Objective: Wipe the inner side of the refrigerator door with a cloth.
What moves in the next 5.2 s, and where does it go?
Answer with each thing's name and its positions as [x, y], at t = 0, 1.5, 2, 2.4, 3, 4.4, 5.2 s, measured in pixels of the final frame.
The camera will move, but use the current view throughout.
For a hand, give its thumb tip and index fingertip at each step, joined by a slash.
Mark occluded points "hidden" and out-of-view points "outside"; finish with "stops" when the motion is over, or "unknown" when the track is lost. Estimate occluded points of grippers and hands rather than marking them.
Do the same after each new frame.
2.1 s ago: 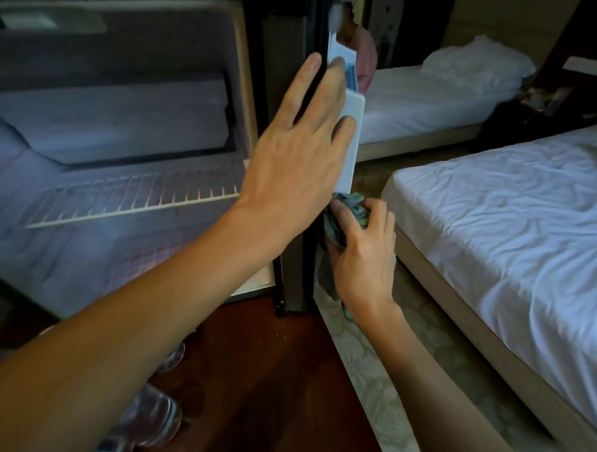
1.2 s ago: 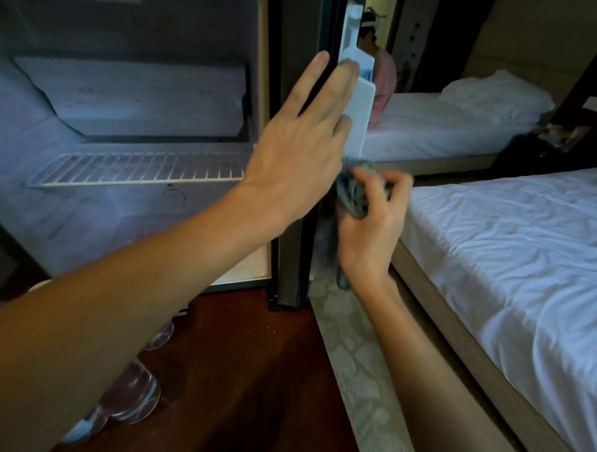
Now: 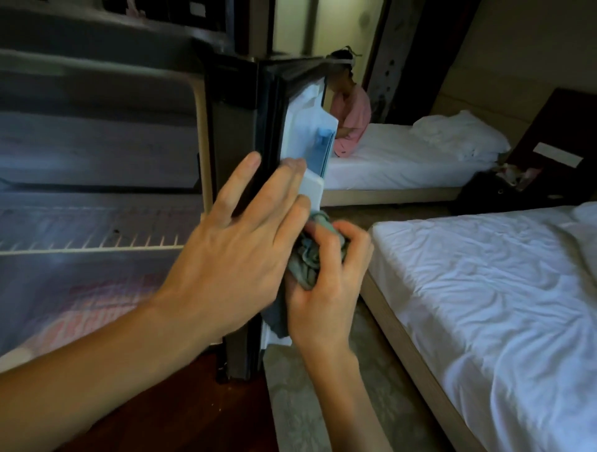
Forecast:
green cleaning cloth: [306, 256] [325, 276] [326, 269] [328, 268] [315, 276] [312, 320] [338, 277]
left hand: [282, 229]/[284, 190] [313, 320]/[307, 320] [302, 319]/[295, 307] [298, 319]/[291, 310] [265, 337]/[278, 313] [277, 340]/[280, 312] [273, 350]/[281, 317]
right hand: [289, 248]/[308, 223] [322, 267]/[314, 253] [322, 265]/[316, 248] [323, 267]/[330, 250] [314, 270]/[311, 252] [303, 309]/[292, 310] [330, 268]/[317, 254]

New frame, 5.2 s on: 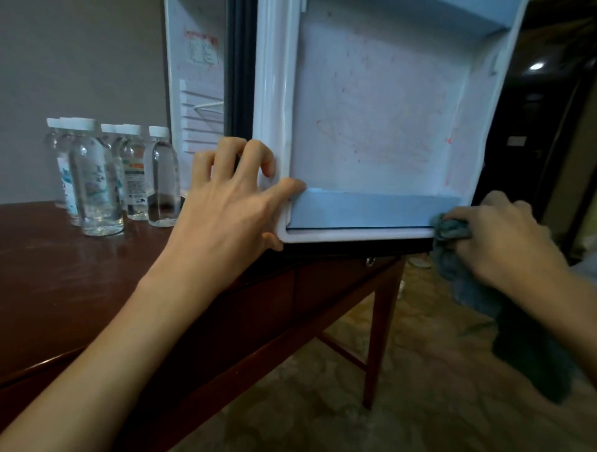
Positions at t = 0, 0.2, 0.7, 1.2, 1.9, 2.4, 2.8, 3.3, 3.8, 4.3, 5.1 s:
green cleaning cloth: [480, 289] [369, 257] [313, 265] [427, 213] [418, 219] [427, 215] [309, 239] [429, 219] [392, 249] [445, 264] [481, 289]
left hand: [266, 248]/[284, 182] [264, 247]/[284, 183] [282, 238]/[290, 187] [286, 249]/[286, 186] [296, 243]/[289, 189] [296, 243]/[289, 191] [288, 229]/[286, 187] [301, 234]/[289, 187] [299, 239]/[288, 188] [305, 236]/[289, 185] [298, 236]/[288, 186]
right hand: [456, 247]/[442, 217] [372, 242]/[352, 201] [310, 237]/[302, 194] [428, 205]/[443, 177] [409, 208]/[432, 178] [410, 211]/[453, 190] [298, 231]/[329, 193] [414, 217]/[454, 190] [385, 234]/[417, 192] [433, 228]/[455, 199] [447, 237]/[457, 212]

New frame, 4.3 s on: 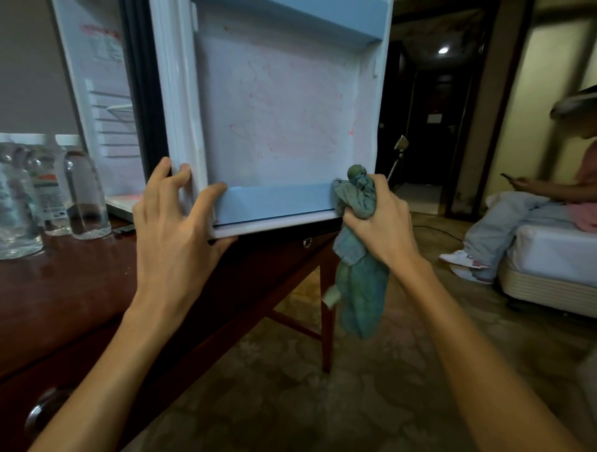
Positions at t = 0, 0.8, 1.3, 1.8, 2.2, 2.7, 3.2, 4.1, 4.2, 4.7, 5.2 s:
green cleaning cloth: [357, 238] [386, 253] [389, 259] [386, 257] [385, 251] [268, 296] [252, 296] [292, 302] [297, 288] [289, 262] [260, 233]
left hand: [234, 231]/[212, 186] [229, 231]/[211, 187] [228, 229]/[210, 187] [228, 230]/[210, 187] [229, 228]/[211, 186] [216, 230]/[212, 186] [212, 220]/[214, 185] [222, 221]/[213, 186] [225, 226]/[212, 186] [222, 232]/[213, 186] [220, 230]/[214, 190]
right hand: [344, 209]/[359, 183] [358, 215]/[364, 193] [361, 226]/[362, 218] [358, 223]/[358, 219] [356, 228]/[356, 220] [245, 258]/[237, 233] [219, 262]/[228, 260] [242, 261]/[233, 216] [250, 257]/[248, 208] [274, 258]/[288, 207] [252, 222]/[268, 184]

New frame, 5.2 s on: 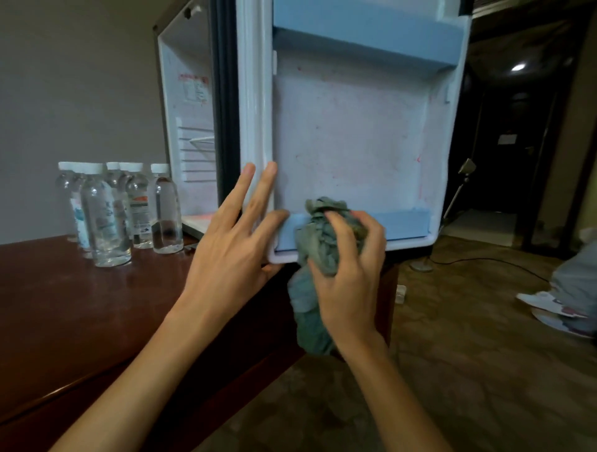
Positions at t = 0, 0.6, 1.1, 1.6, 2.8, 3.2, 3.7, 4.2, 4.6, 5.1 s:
green cleaning cloth: [319, 261] [321, 254] [404, 243] [420, 221] [463, 188] [461, 163] [464, 224] [490, 204] [440, 212] [464, 231]
left hand: [280, 254]/[278, 216] [283, 268]/[279, 219] [275, 265]/[289, 220] [365, 255]/[371, 216] [376, 251]/[379, 232] [375, 249]/[377, 234] [375, 255]/[376, 237] [369, 248]/[374, 230] [374, 258]/[374, 245] [376, 259]/[376, 245]
right hand: [312, 248]/[330, 212] [320, 243]/[331, 207] [393, 245]/[436, 199] [412, 227]/[435, 185] [437, 156]/[423, 134] [433, 117]/[427, 100] [421, 188]/[407, 173] [460, 181]/[425, 158] [434, 187]/[405, 162] [421, 203]/[421, 184]

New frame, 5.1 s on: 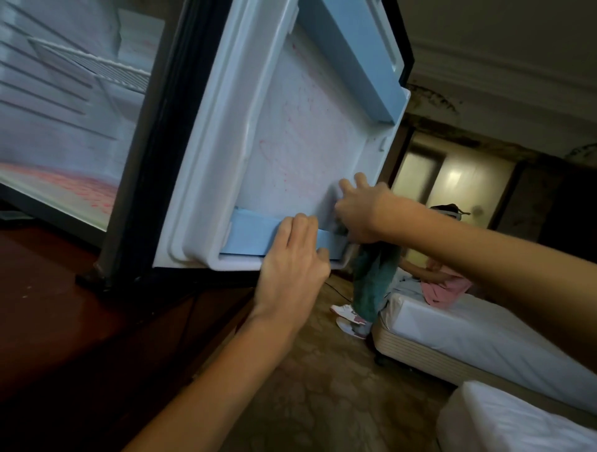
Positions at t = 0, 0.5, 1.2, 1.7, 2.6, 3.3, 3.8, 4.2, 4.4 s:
green cleaning cloth: [371, 259] [364, 240] [359, 238] [357, 219] [360, 233] [362, 193] [358, 217] [360, 200] [361, 220]
left hand: [303, 275]/[305, 260] [300, 271]/[303, 255] [302, 265]/[302, 257] [299, 268]/[301, 258] [296, 269]/[298, 259] [293, 275]/[296, 267] [291, 286]/[297, 270] [290, 280]/[294, 268] [292, 276]/[297, 266]
right hand: [345, 228]/[343, 210] [354, 223]/[341, 189] [360, 232]/[343, 225] [361, 245]/[345, 225] [357, 213]/[346, 190] [372, 169]/[374, 138] [349, 188]/[351, 171] [346, 165]/[363, 144] [341, 199]/[353, 171]

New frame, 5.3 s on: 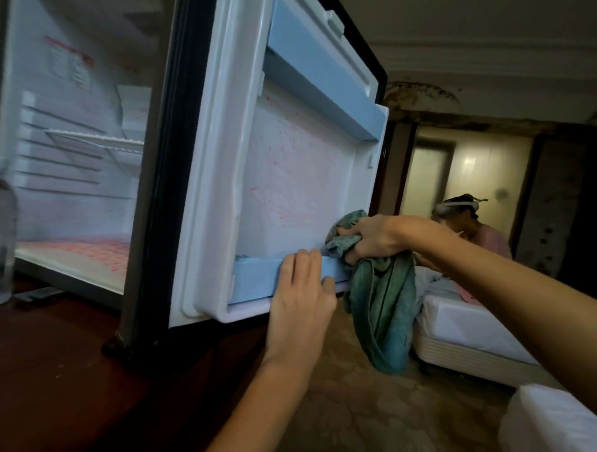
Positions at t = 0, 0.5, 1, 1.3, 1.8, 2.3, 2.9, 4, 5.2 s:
green cleaning cloth: [375, 280] [362, 255] [306, 202] [299, 218] [307, 196] [266, 174] [266, 181] [301, 204] [276, 161]
left hand: [308, 304]/[311, 295] [301, 303]/[311, 277] [300, 302]/[284, 286] [287, 293]/[286, 280] [278, 296]/[272, 293] [271, 293]/[266, 303] [272, 293]/[266, 306] stops
right hand: [343, 260]/[338, 227] [349, 239]/[371, 188] [312, 192]/[336, 168] [296, 240]/[315, 178] [316, 203]/[317, 151] [266, 182]/[288, 118] [260, 166]/[259, 120] [304, 182]/[315, 151] [273, 146]/[291, 114]

